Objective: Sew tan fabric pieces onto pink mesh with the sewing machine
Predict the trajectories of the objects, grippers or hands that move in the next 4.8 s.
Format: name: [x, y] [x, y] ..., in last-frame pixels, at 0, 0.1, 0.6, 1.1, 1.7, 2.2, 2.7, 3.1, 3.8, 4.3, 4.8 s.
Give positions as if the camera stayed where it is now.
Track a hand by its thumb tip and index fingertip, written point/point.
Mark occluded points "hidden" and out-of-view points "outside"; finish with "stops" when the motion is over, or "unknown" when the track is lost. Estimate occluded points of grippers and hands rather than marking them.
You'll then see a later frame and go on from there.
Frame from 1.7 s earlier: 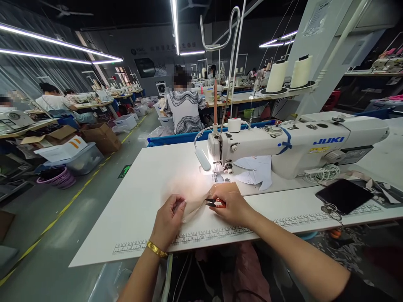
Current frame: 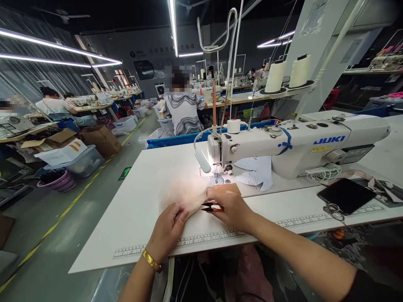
orange thread snips: [212, 207] [205, 207] [223, 209] [210, 208] [214, 201] [215, 200] [211, 210] [211, 215] [214, 213] [207, 215] [212, 214]
right hand: [210, 209]/[208, 206] [206, 206]/[205, 207] [218, 217]/[218, 211] [206, 209]/[215, 213] [211, 201]/[217, 205] [210, 203]/[216, 206] [207, 214]/[212, 215] [207, 218]/[214, 218] [206, 218]/[211, 219] [205, 220]/[213, 221] [206, 220]/[219, 220]

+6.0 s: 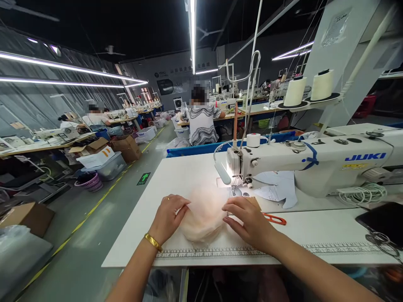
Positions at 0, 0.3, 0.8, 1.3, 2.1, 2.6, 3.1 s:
pale pink mesh fabric: [204, 214] [197, 218] [195, 221] [196, 218] [202, 216] [202, 216] [206, 215]
left hand: [186, 204]/[191, 204] [187, 212]/[187, 198] [190, 234]/[179, 209] [187, 219]/[184, 208] [189, 239]/[195, 228] [198, 202]/[186, 191] [206, 210]/[199, 209]
right hand: [227, 217]/[222, 211] [199, 229]/[197, 196] [202, 211]/[193, 191] [193, 225]/[187, 195] [215, 209]/[199, 190] [203, 256]/[191, 232] [213, 255]/[204, 224]

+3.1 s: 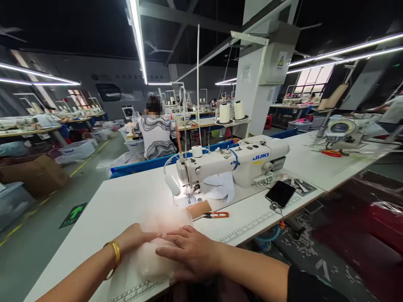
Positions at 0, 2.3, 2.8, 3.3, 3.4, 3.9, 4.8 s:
pale pink mesh fabric: [161, 239] [83, 285] [137, 283] [141, 283] [138, 278] [132, 262] [153, 284]
white pattern pieces: [220, 187] [143, 290] hidden hidden hidden hidden hidden
left hand: [161, 233]/[154, 235] [52, 289]/[78, 273] [119, 282]/[123, 261] [128, 276]/[132, 258] [125, 271]/[126, 250] [134, 264]/[116, 252] [148, 260]/[150, 249]
right hand: [168, 283]/[157, 250] [142, 290]/[145, 268] [147, 265]/[138, 263] [163, 247]/[159, 240] [178, 225]/[171, 227] [161, 259]/[152, 247] [165, 254]/[152, 244]

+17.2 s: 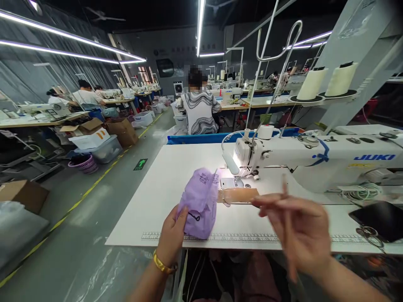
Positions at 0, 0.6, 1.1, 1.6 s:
purple paper ticket: [200, 203] [207, 238] [208, 222] [202, 222]
brown pencil: [288, 228] [245, 202] [247, 201] [229, 216]
left hand: [188, 205]/[192, 202] [189, 229]/[193, 223] [214, 237]/[216, 223] [211, 240]/[211, 219]
right hand: [268, 211]/[272, 204] [218, 219]/[214, 209] [224, 198]/[221, 204] [214, 211]/[216, 215]

